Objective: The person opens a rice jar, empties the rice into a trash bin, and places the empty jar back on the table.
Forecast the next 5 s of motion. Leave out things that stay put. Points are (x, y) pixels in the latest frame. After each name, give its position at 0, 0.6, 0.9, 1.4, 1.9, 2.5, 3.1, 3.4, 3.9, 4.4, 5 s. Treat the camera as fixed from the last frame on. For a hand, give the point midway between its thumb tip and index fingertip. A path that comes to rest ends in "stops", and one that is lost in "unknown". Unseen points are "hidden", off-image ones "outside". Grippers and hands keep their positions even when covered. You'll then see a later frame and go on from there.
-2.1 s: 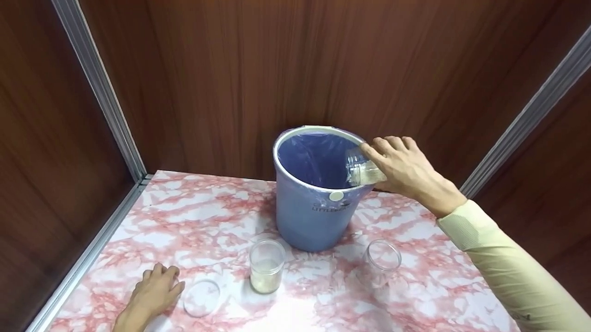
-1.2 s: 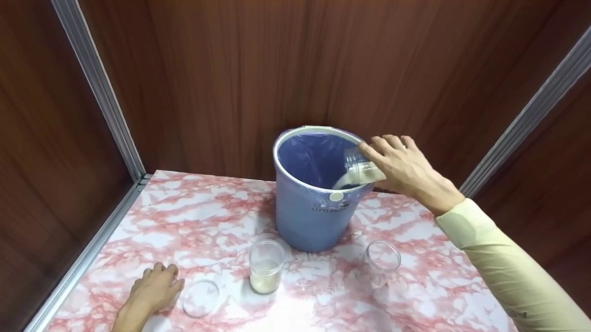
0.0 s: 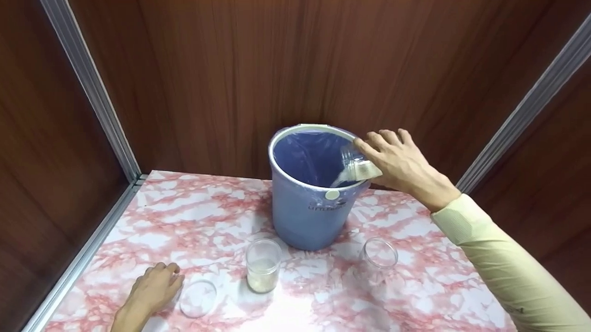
clear plastic rice jar: (367, 160) (366, 160) (364, 159) (361, 159) (357, 160) (353, 159) (351, 157) (350, 158) (347, 159) (350, 154) (368, 152)
left hand: (188, 272) (195, 272) (198, 273) (206, 270) (218, 271) (222, 273) (225, 273) (228, 275) (234, 278) (233, 279) (239, 275)
right hand: (367, 160) (365, 158) (365, 158) (363, 156) (361, 152) (354, 155) (346, 158) (343, 163) (340, 164) (353, 146) (375, 151)

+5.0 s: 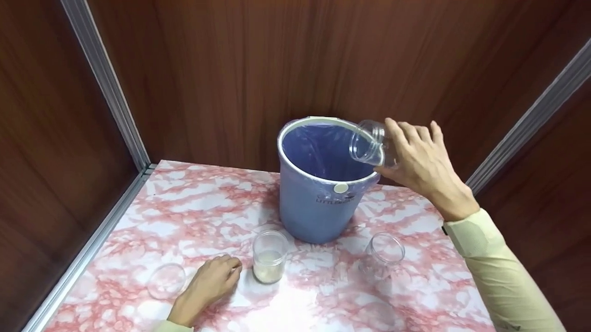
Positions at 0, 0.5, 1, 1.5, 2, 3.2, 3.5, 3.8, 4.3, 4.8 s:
clear plastic rice jar: (380, 145) (420, 177) (433, 217) (437, 247) (431, 263) (430, 270) stops
clear plastic rice jar: (270, 258) (270, 258) (270, 258) (270, 258) (270, 258) (270, 258) (270, 258) (272, 260) (278, 263) (306, 273)
clear round jar lid: (271, 244) (271, 244) (271, 244) (271, 244) (271, 244) (271, 244) (271, 244) (272, 247) (277, 248) (302, 255)
left hand: (246, 265) (252, 252) (260, 238) (275, 236) (288, 242) (294, 244) (294, 245) (293, 244) (295, 244) (323, 253)
right hand: (386, 144) (423, 174) (437, 213) (443, 242) (437, 259) (439, 268) (441, 268) (445, 262) (431, 245) (340, 255)

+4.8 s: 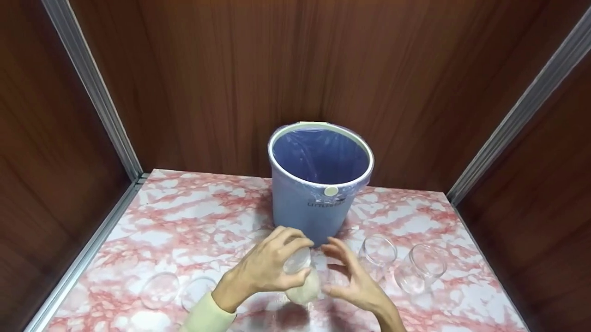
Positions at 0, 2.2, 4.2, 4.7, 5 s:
clear plastic rice jar: (299, 277) (316, 301) (324, 301) (320, 306) (318, 309)
clear round jar lid: (295, 259) (310, 289) (321, 287) (317, 294) (315, 298)
left hand: (314, 255) (337, 284) (336, 305) outside (346, 329)
right hand: (331, 258) (314, 290) (325, 296) unknown

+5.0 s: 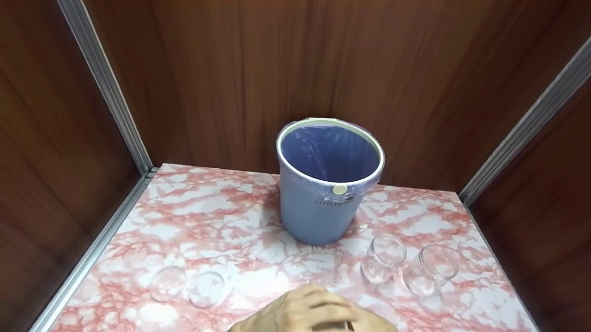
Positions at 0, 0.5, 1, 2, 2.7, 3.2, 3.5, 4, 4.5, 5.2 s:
clear plastic rice jar: (324, 310) (320, 315) (328, 305) (387, 289) (415, 259) (420, 230) (413, 208) (408, 187) (402, 176) (392, 166)
clear round jar lid: (322, 300) (317, 307) (286, 290) (237, 258) (220, 254) (215, 251) (214, 252) hidden hidden hidden
left hand: (353, 331) (344, 303) (314, 283) (261, 252) (243, 248) (236, 247) (235, 248) stops

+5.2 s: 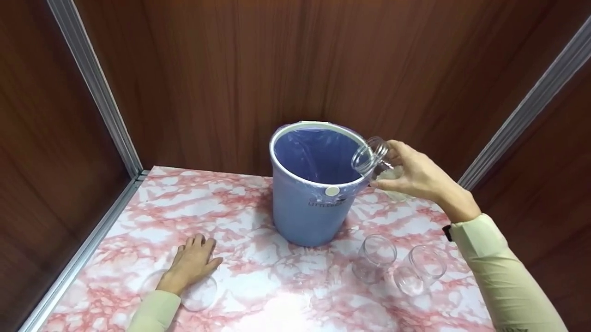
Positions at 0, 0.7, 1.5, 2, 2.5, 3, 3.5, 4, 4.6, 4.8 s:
clear plastic rice jar: (382, 168) (376, 164) (374, 163) (372, 164) (370, 164) (373, 161) (373, 160) (369, 162) stops
right hand: (383, 164) (376, 164) (374, 162) (371, 163) (369, 162) (371, 161) (371, 161) (368, 163) stops

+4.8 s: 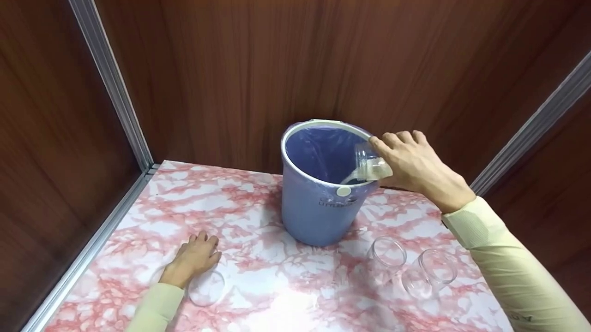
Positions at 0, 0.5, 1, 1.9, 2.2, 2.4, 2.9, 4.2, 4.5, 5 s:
clear plastic rice jar: (380, 160) (380, 159) (375, 159) (371, 157) (370, 156) (368, 156) (362, 154) (358, 153) (359, 152) (382, 159)
right hand: (379, 163) (380, 161) (376, 159) (372, 158) (373, 154) (371, 147) (365, 147) (350, 153) (355, 151) (388, 160)

